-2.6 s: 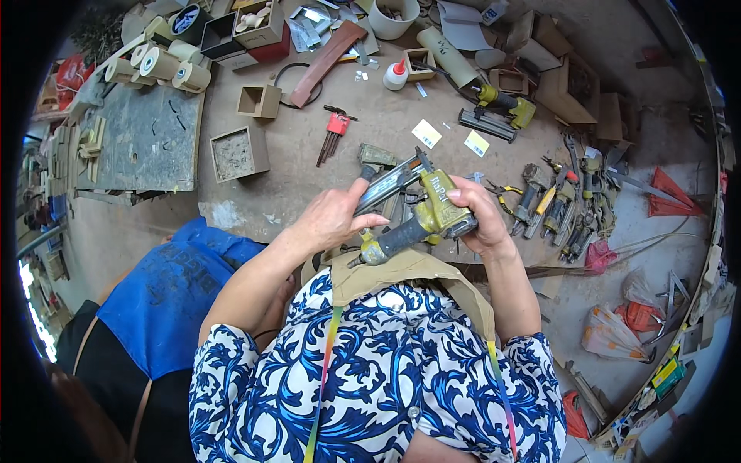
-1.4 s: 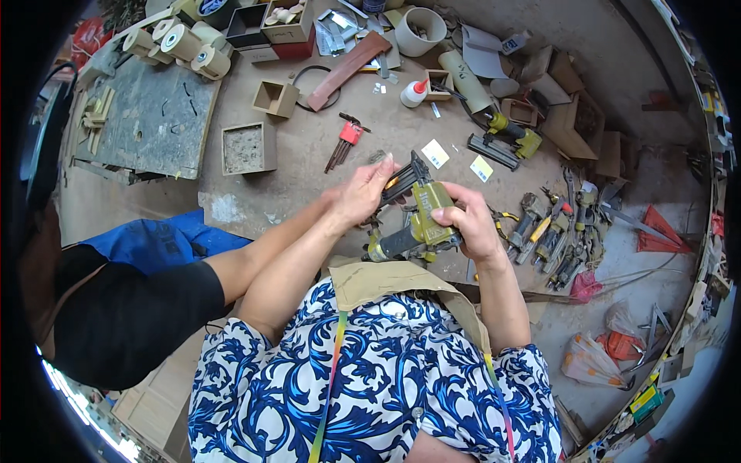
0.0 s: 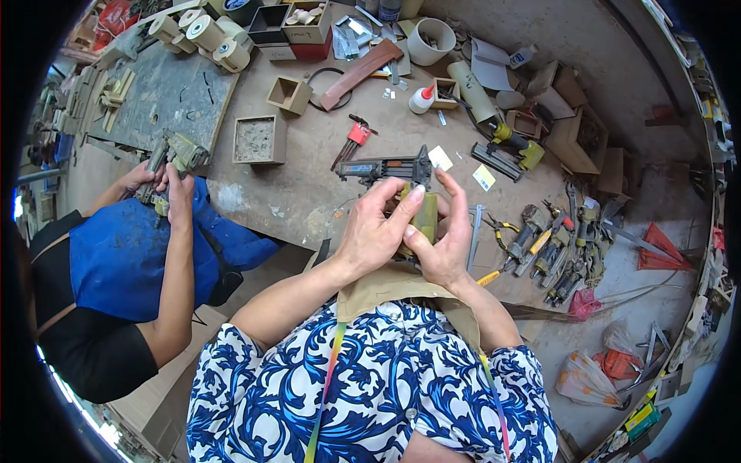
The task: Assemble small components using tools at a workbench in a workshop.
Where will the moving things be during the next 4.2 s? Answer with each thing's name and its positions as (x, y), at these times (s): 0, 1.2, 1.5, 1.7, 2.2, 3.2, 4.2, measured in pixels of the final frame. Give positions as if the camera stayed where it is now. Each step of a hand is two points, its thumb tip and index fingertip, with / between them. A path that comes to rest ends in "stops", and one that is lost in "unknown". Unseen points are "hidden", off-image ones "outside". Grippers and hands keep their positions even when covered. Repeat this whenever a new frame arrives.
olive-green pneumatic nail gun: (419, 206) (394, 260) (390, 262) (387, 262) (389, 260) (367, 230) (397, 234)
left hand: (426, 197)/(422, 192) (394, 244)/(404, 254) (402, 240)/(406, 251) (408, 243)/(403, 255) (405, 242)/(406, 258) (383, 221)/(382, 233) (413, 226)/(404, 233)
right hand: (413, 226)/(445, 172) (435, 236)/(433, 223) (430, 233)/(427, 222) (429, 231)/(424, 220) (459, 220)/(447, 198) (437, 240)/(437, 235) (468, 254)/(475, 243)

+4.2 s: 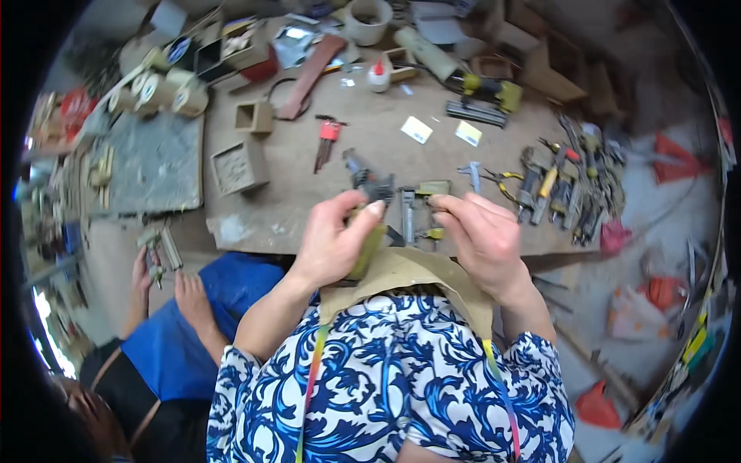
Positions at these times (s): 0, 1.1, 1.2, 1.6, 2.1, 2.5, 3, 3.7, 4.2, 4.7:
olive-green pneumatic nail gun: (370, 220) (352, 180) (351, 173) (352, 147) (346, 183) (355, 201) (365, 205) (333, 165) (341, 163) (340, 166)
thin metal hex key: (426, 200) (387, 189) (387, 186) (388, 170) (411, 186) (400, 216) (404, 219) (388, 203) (379, 194) (375, 191)
left hand: (381, 207)/(379, 217) (387, 201)/(374, 199) (384, 194)/(369, 193) (384, 169)/(369, 169) (365, 182)/(355, 190) (373, 208)/(363, 212) (385, 213)/(374, 215) (361, 197)/(349, 192) (359, 186)/(351, 184) (362, 193)/(351, 194)
right hand: (445, 218)/(445, 204) (401, 195)/(405, 191) (394, 192)/(401, 194) (394, 163)/(395, 156) (445, 175)/(442, 162) (426, 231)/(431, 229) (427, 231)/(433, 233) (396, 236)/(401, 223) (398, 232)/(406, 230) (385, 226)/(395, 220)

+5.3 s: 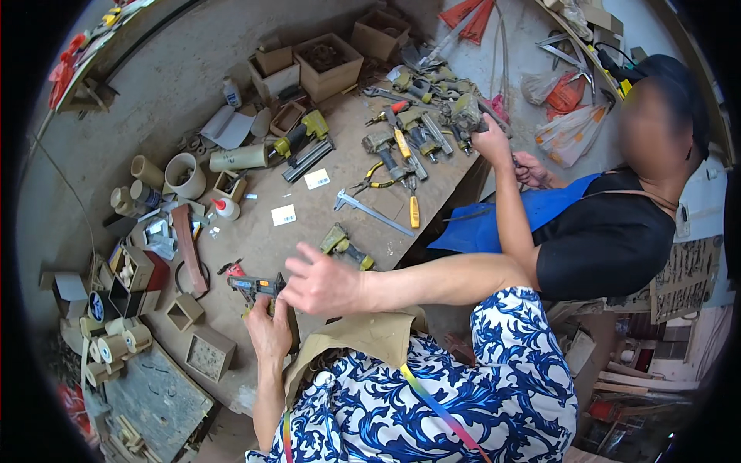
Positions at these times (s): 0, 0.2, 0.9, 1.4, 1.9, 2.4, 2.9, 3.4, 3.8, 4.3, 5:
olive-green pneumatic nail gun: (262, 292) (249, 289) (239, 281) (233, 278) (233, 280) (241, 282) (276, 312) (274, 304) (251, 294) (242, 291) (252, 293)
thin metal hex key: (279, 284) (278, 283) (275, 275) (270, 271) (270, 273) (295, 270) (277, 293) (282, 292) (283, 285) (283, 282) (289, 290)
left hand: (288, 297)/(283, 304) (279, 290)/(276, 298) (274, 285)/(266, 285) (271, 281)/(264, 284) (270, 281)/(262, 283) (268, 276)/(268, 283) (271, 292)/(286, 302) (280, 297)/(290, 305) (285, 293)/(276, 299) (282, 290)/(271, 294) (285, 296)/(277, 299)
right hand: (307, 303)/(312, 297) (301, 288)/(307, 284) (296, 280)/(305, 279) (284, 273)/(293, 270) (283, 275)/(291, 272) (309, 275)/(319, 275) (300, 290)/(294, 285) (309, 292)/(302, 288) (310, 286)/(303, 283) (293, 276)/(291, 273) (314, 294)/(297, 280)

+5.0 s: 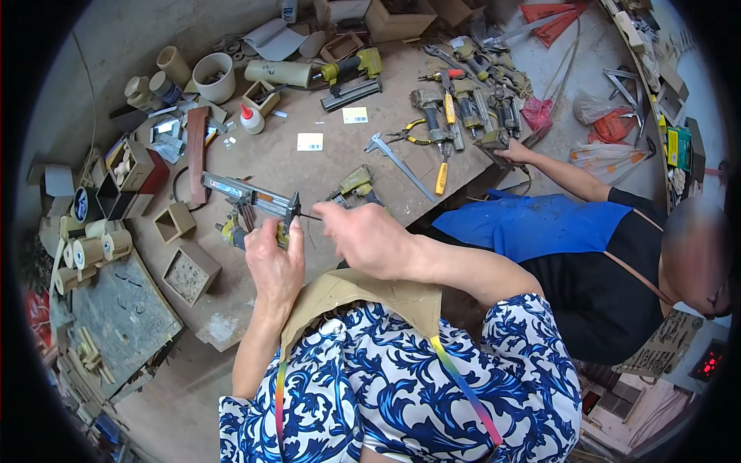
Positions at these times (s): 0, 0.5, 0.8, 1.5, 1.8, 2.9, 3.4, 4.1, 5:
olive-green pneumatic nail gun: (264, 211) (272, 211) (266, 208) (257, 204) (243, 207) (249, 228) (283, 231) (301, 239) (275, 225)
thin metal hex key: (311, 216) (317, 220) (319, 217) (315, 210) (346, 179) (344, 206) (322, 194) (304, 207) (288, 202)
left hand: (301, 223)/(291, 224) (315, 226)/(301, 226) (312, 223)/(298, 222) (308, 219)/(294, 218) (292, 213)/(278, 215) (247, 193)/(262, 205) (280, 201)/(293, 214) (303, 215)/(314, 230) (297, 221)/(288, 221)
right hand: (338, 228)/(323, 208) (337, 226)/(335, 223) (338, 231)/(334, 229) (335, 207)/(329, 212) (376, 180)/(367, 178) (356, 212)/(350, 206) (334, 194)/(334, 190) (319, 205)/(314, 198) (307, 207)/(297, 200)

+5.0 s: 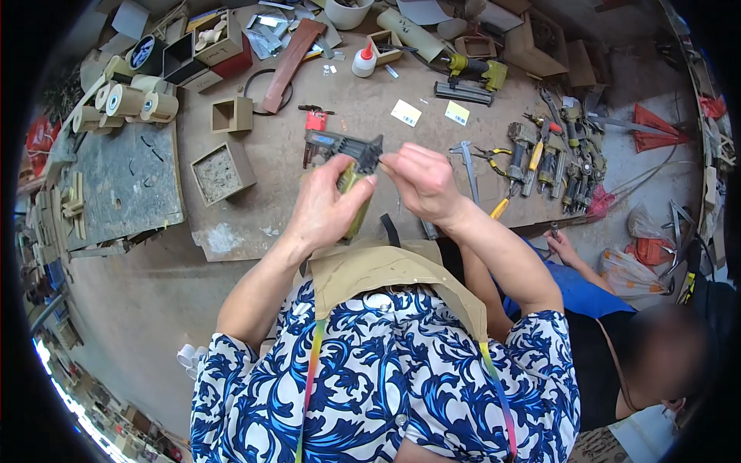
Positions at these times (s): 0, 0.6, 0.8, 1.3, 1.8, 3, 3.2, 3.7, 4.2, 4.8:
olive-green pneumatic nail gun: (352, 174) (344, 174) (345, 185) (346, 182) (348, 184) (343, 198) (355, 208) (337, 205) (334, 187) (359, 203)
thin metal hex key: (380, 160) (370, 162) (371, 175) (372, 173) (375, 172) (400, 199) (392, 195) (367, 189) (376, 194) (403, 179)
left hand: (380, 183)/(365, 176) (371, 182)/(358, 178) (370, 192)/(360, 187) (374, 193)/(363, 183) (377, 192)/(366, 183) (365, 206)/(349, 196) (382, 215)/(366, 206) (360, 216)/(350, 209) (370, 221)/(350, 208) (343, 163)/(367, 192)
right hand: (395, 174)/(392, 162) (385, 173)/(385, 167) (385, 181)/(391, 177) (379, 183)/(390, 182) (380, 179)/(391, 184) (409, 205)/(408, 203) (403, 202)/(405, 195) (382, 194)/(384, 188) (386, 199)/(386, 196) (408, 184)/(406, 182)

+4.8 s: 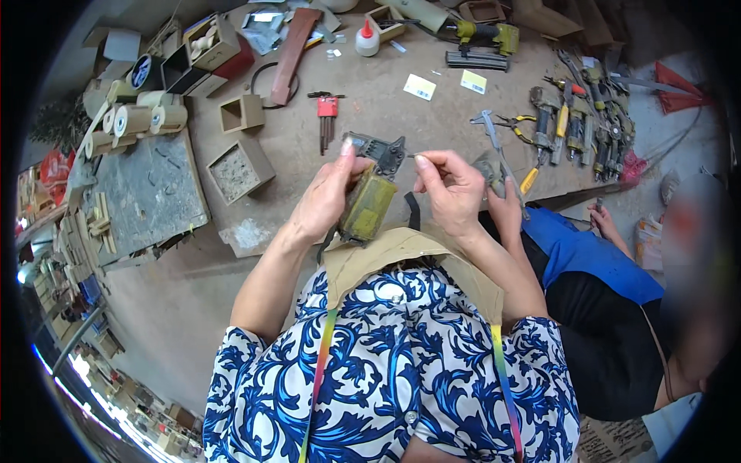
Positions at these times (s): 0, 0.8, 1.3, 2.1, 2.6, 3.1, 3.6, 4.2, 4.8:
olive-green pneumatic nail gun: (370, 188) (367, 189) (357, 187) (360, 177) (356, 171) (374, 171) (368, 161) (376, 170) (300, 183)
thin metal hex key: (413, 156) (403, 165) (389, 166) (385, 162) (382, 159) (396, 148) (391, 144) (401, 151) (435, 138)
left hand: (347, 148)/(379, 175) (386, 196)/(376, 182) (381, 207)/(374, 190) (384, 190)/(372, 177) (383, 192)/(373, 179) (391, 185)/(383, 176) (394, 177)/(382, 166) (402, 186)/(386, 173) (291, 161)/(312, 159)
right hand: (419, 161)/(417, 160) (419, 169)/(418, 162) (404, 171)/(406, 165) (409, 170)/(401, 161) (396, 165)/(401, 160) (406, 164)/(410, 157) (401, 153)/(405, 148) (414, 155)/(420, 153) (446, 137)/(443, 133)

